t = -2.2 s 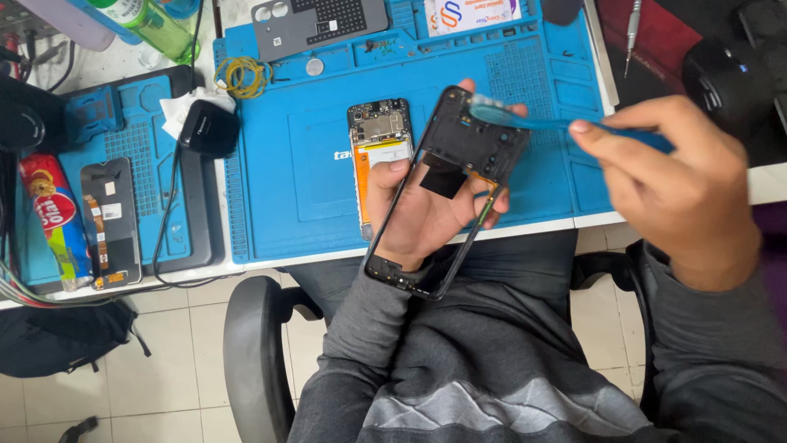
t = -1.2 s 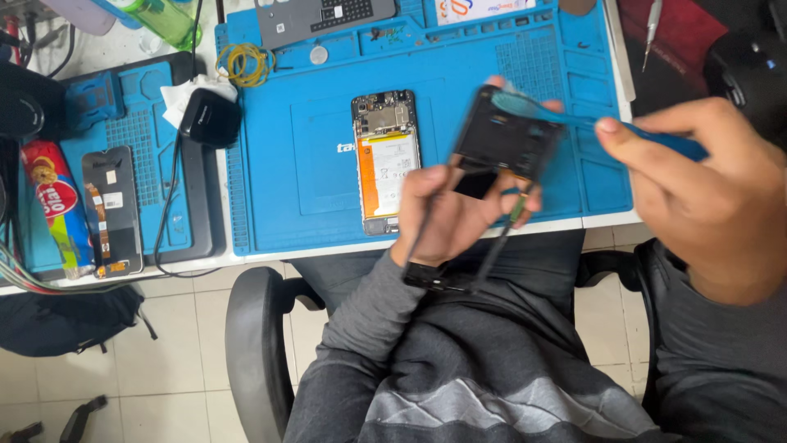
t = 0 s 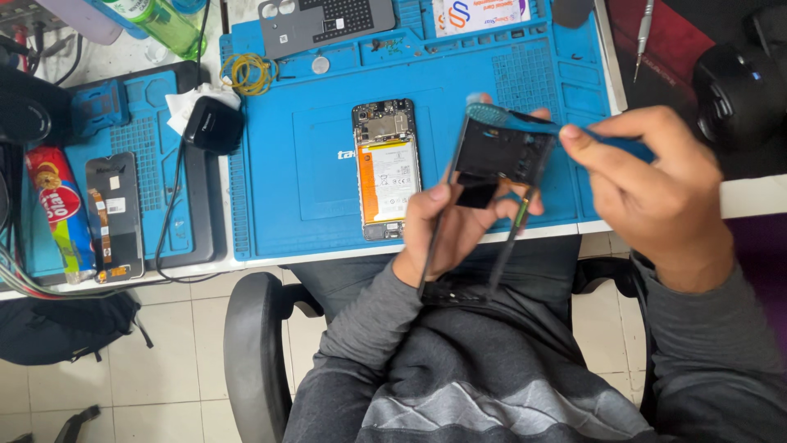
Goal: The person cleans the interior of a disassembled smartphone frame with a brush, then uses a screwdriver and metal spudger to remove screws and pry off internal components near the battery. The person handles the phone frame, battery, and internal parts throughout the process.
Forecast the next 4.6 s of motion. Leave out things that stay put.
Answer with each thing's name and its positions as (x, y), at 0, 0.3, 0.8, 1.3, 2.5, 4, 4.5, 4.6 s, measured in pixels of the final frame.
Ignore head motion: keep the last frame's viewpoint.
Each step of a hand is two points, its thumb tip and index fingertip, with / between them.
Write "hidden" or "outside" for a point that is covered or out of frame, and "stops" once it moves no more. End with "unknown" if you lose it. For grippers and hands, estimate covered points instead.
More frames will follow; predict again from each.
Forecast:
black plastic phone frame: (486, 207) (436, 197) (485, 216) (510, 235) (510, 227) (512, 233) (454, 180) (438, 173)
blue toothbrush: (563, 130) (662, 79) (620, 122) (606, 138) (614, 134) (574, 154) (550, 149) (544, 160)
left hand: (441, 185)/(479, 107) (375, 185)/(412, 90) (437, 185)/(499, 137) (501, 186)/(556, 164) (500, 183)/(551, 156) (510, 167)/(567, 192) (434, 241)/(487, 123) (396, 224)/(483, 126)
right hand: (591, 139)/(573, 130) (680, 120)/(663, 102) (646, 134)/(632, 129) (631, 136)/(611, 155) (671, 121)/(640, 125) (556, 175)/(557, 154) (526, 162)/(517, 156) (529, 176)/(525, 146)

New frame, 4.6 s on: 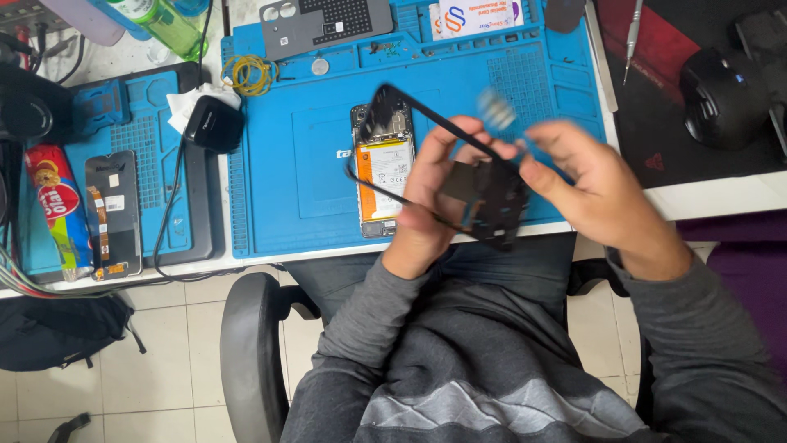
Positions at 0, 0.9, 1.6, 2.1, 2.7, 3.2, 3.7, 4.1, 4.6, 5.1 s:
black plastic phone frame: (438, 169) (459, 187) (462, 205) (450, 217) (450, 214) stops
blue toothbrush: (541, 158) (586, 184) (586, 185) (614, 131) (607, 141) (576, 185) (587, 146) (605, 128) (572, 176) (596, 125)
left hand: (397, 216)/(482, 124) (402, 152)/(499, 130) (425, 156)/(506, 145) (427, 156)/(499, 125) (409, 148)/(497, 113) (402, 136)/(491, 107) (401, 138)/(490, 114) (400, 137)/(489, 111) (391, 137)/(484, 109) (399, 140)/(474, 96)
right hand: (526, 173)/(522, 144) (611, 183)/(580, 193) (611, 193)/(587, 205) (625, 149)/(594, 151) (612, 159)/(588, 157) (615, 184)/(576, 197) (598, 157)/(573, 163) (610, 152)/(584, 141) (608, 177)/(575, 185) (603, 133)/(581, 134)

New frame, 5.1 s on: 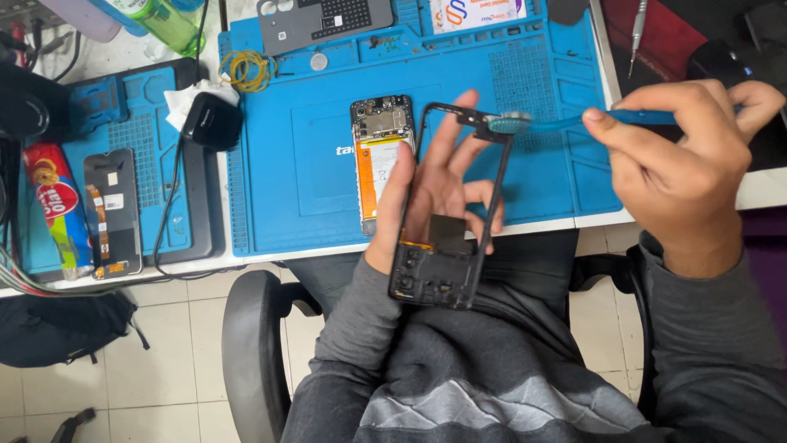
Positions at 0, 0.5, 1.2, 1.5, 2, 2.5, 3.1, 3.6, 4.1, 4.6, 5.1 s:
black plastic phone frame: (449, 208) (488, 216) (456, 202) (452, 203) (447, 201) (449, 196) (445, 189) (451, 194) (446, 188) (419, 157) (416, 150)
blue toothbrush: (599, 119) (580, 124) (579, 139) (607, 137) (599, 168) (565, 213) (576, 173) (581, 171) (550, 214) (532, 287) (521, 220)
left hand: (398, 137)/(474, 91) (445, 147)/(514, 103) (400, 140)/(463, 84) (403, 141)/(478, 91) (406, 145)/(478, 99) (412, 136)/(480, 95) (398, 125)/(470, 82) (407, 134)/(481, 104) (394, 128)/(470, 94) (340, 115)/(421, 64) (337, 119)/(399, 60)
right hand: (605, 128)/(584, 129) (610, 130)/(587, 131) (595, 144)/(573, 148) (629, 144)/(601, 147) (602, 181)/(581, 162) (587, 224)/(569, 217) (585, 174)/(560, 173) (590, 189)/(563, 178) (572, 216)/(547, 210) (563, 312)/(536, 299) (537, 226)/(529, 226)

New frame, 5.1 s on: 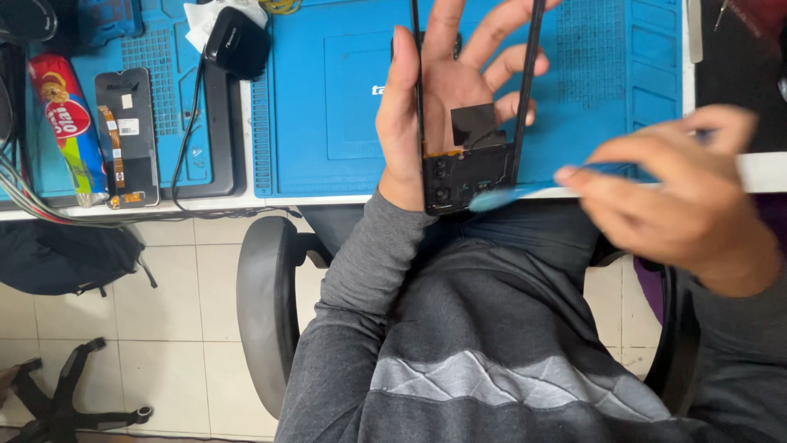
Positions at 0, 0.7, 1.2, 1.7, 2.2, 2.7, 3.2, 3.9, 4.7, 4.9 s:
black plastic phone frame: (476, 84) (422, 85) (425, 78) (354, 60) (486, 41) outside outside outside (529, 7) (508, 0)
blue toothbrush: (578, 177) (614, 145) (554, 170) (658, 59) (656, 48) stops
left hand: (391, 35)/outside (341, 60)/outside (329, 71)/outside outside outside outside outside outside (415, 16)/outside outside
right hand: (594, 185)/(588, 185) (607, 148)/(591, 148) (554, 183)/(541, 180) (661, 78)/(661, 63) outside outside outside outside outside outside

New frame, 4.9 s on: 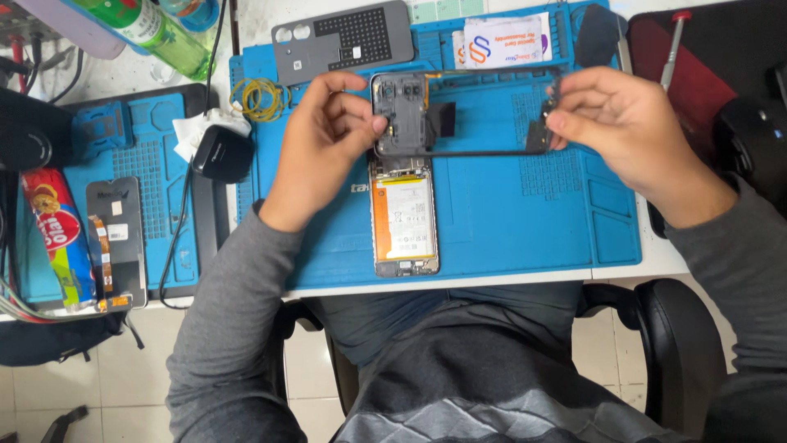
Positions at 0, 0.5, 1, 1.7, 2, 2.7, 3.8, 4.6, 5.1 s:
black plastic phone frame: (465, 113) (345, 37) (289, 57) stops
blue toothbrush: (596, 157) (596, 157) (596, 157) (596, 157) (601, 161) (579, 89) (480, 148) (492, 137) (534, 117)
opened phone body with orange and white battery: (403, 207) (403, 207) (403, 207) (410, 207) (405, 203) (360, 64) (377, 75) (387, 76) (387, 87)
left hand: (382, 123)/(367, 85) (273, 18)/(257, 10) (345, 156)/(307, 136) (423, 260)/(385, 163) (408, 238)/(382, 167) (385, 96)/(396, 26) (393, 107)/(395, 38) (415, 119)/(416, 45) (420, 124)/(419, 59)
right hand: (559, 120)/(550, 95) (528, 160)/(533, 113) (537, 169)/(538, 125) (584, 182)/(584, 125) (587, 172)/(586, 148) (555, 103)/(553, 64) (532, 134)/(485, 139) (540, 125)/(496, 126) (555, 103)/(528, 111)

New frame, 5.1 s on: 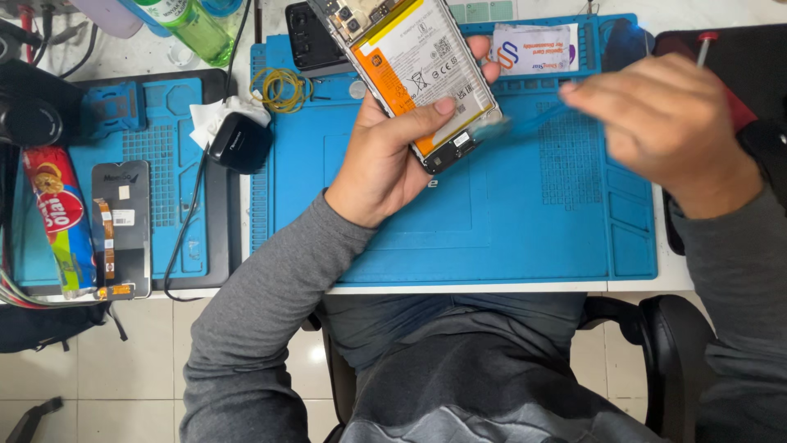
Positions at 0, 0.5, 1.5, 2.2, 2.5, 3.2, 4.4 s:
blue toothbrush: (566, 106) (535, 127) (581, 98) (533, 169) (557, 139) (612, 88) (586, 138)
opened phone body with orange and white battery: (412, 71) (408, 71) (464, 103) (461, 116) (458, 126) (466, 143) (455, 152)
left hand: (450, 107)/(453, 42) (446, 104)/(453, 36) (455, 108)/(482, 96) (458, 114)/(475, 95) (456, 113)/(475, 90) (456, 129)/(484, 100) (447, 131)/(480, 94)
right hand: (584, 96)/(556, 102) (547, 126)/(534, 120) (624, 100)/(594, 102) (565, 157)/(555, 153) (576, 136)/(572, 133) (611, 92)/(601, 84) (602, 130)/(595, 124)

